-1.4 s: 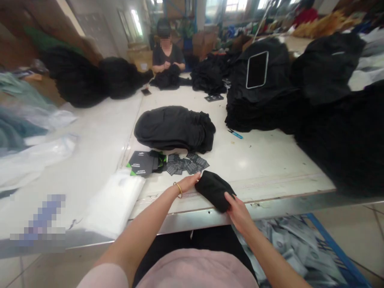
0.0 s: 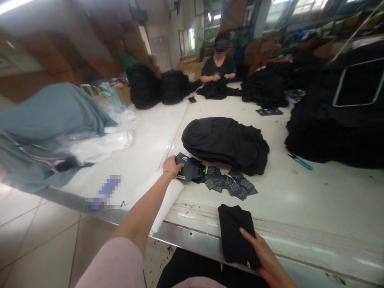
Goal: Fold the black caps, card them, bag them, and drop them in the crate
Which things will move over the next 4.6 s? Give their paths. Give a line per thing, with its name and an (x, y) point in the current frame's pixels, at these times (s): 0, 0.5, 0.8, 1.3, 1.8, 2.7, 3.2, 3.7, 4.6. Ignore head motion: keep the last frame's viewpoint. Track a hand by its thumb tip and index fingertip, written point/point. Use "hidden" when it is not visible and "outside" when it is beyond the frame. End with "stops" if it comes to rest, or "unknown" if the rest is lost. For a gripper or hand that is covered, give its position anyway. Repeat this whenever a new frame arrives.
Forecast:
black fabric cap: (238, 234) (234, 214) (257, 225) (263, 231) (244, 229) hidden hidden (240, 234) hidden
black and green header card: (186, 167) (228, 227) (247, 224) (254, 230) (240, 239) hidden hidden (244, 250) hidden
frosted plastic bag: (161, 196) (161, 196) (161, 196) (161, 196) (161, 196) (157, 194) (185, 201) (216, 209) (220, 227)
left hand: (183, 163)/(176, 157) (221, 216)/(217, 216) (232, 198)/(229, 195) (239, 193)/(241, 184) (185, 202)/(186, 194) (154, 191)/(155, 189) unknown
right hand: (239, 229)/(236, 226) (244, 216)/(228, 214) (255, 225)/(255, 220) (264, 231)/(261, 224) (245, 231)/(243, 223) unknown

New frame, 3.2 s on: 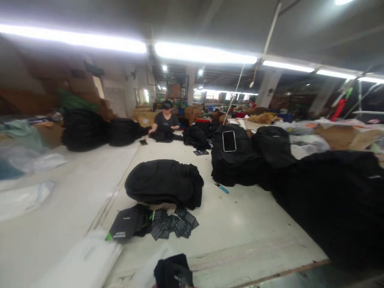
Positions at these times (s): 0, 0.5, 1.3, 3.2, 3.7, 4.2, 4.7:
frosted plastic bag: (119, 270) (159, 263) outside hidden hidden hidden hidden
black fabric cap: (164, 180) (164, 180) (164, 180) (164, 180) (168, 178) (167, 182) (187, 278)

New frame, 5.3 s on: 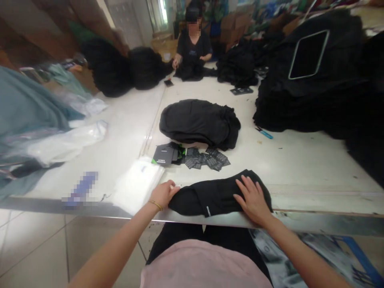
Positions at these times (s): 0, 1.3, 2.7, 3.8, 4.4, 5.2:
black fabric cap: (217, 195) (246, 192) (227, 205) (223, 194) (216, 192) (216, 195)
black and green header card: (163, 155) (163, 155) (165, 152) (215, 191) (213, 193) (211, 197)
small black tag: hidden hidden hidden hidden (210, 183) (212, 194)
left hand: (179, 185)/(175, 186) (233, 182)/(234, 184) (165, 152)/(154, 147) (190, 164)/(191, 159) (206, 186)/(209, 178) (150, 177)/(153, 177)
right hand: (233, 196)/(232, 182) (259, 200)/(254, 196) (228, 195)/(220, 196) (222, 189)/(223, 186) (219, 189)/(217, 185) (213, 195)/(214, 191)

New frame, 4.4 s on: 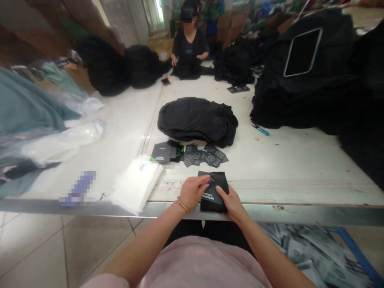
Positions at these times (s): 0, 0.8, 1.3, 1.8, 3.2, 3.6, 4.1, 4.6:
black fabric cap: (215, 190) (213, 193) (196, 210) (216, 206) hidden hidden hidden hidden
black and green header card: (212, 190) (208, 195) (202, 221) (219, 204) hidden hidden hidden hidden
small black tag: (209, 181) (211, 191) (205, 217) (220, 197) hidden hidden hidden hidden
frosted plastic bag: (137, 184) (137, 180) (181, 187) (192, 186) (202, 193) (201, 199) (202, 206) (231, 210)
left hand: (205, 183)/(208, 176) (150, 176)/(152, 176) (189, 192)/(191, 184) (193, 207)/(198, 189) (220, 216)/(225, 196) (217, 210)/(219, 194) (216, 176)/(214, 176) (240, 178)/(237, 180)
right hand: (218, 186)/(216, 183) (212, 192)/(213, 189) (203, 208)/(200, 204) (215, 202)/(211, 202) unknown

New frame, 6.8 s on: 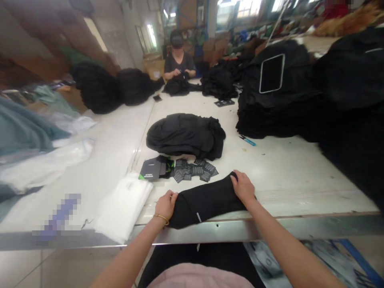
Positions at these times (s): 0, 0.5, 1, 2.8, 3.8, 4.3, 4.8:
black fabric cap: (207, 202) (216, 201) (228, 199) (219, 211) (206, 194) (210, 201) (215, 210)
black and green header card: (150, 169) (150, 169) (150, 169) (153, 169) hidden hidden (213, 209)
left hand: (176, 194)/(175, 199) (205, 190)/(208, 193) (212, 204)/(219, 187) (154, 169)/(141, 166) (188, 188)/(186, 181) (178, 183)/(179, 181) (179, 179)/(180, 173)
right hand: (235, 174)/(236, 170) (198, 223)/(192, 215) (231, 218)/(239, 205) (225, 209)/(221, 208) (199, 194)/(199, 179) unknown

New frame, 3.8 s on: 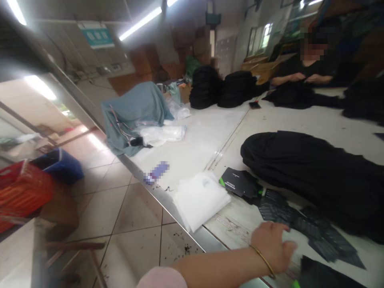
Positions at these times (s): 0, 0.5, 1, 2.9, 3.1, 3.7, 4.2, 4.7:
black fabric cap: (327, 277) outside outside outside outside outside outside hidden
small black tag: hidden hidden (269, 208) outside hidden hidden hidden hidden
frosted plastic bag: (201, 200) (201, 200) (201, 200) hidden (295, 271) (293, 268) outside (289, 269)
left hand: (294, 243)/(288, 227) (266, 217)/(266, 215) (271, 214)/(274, 207) unknown

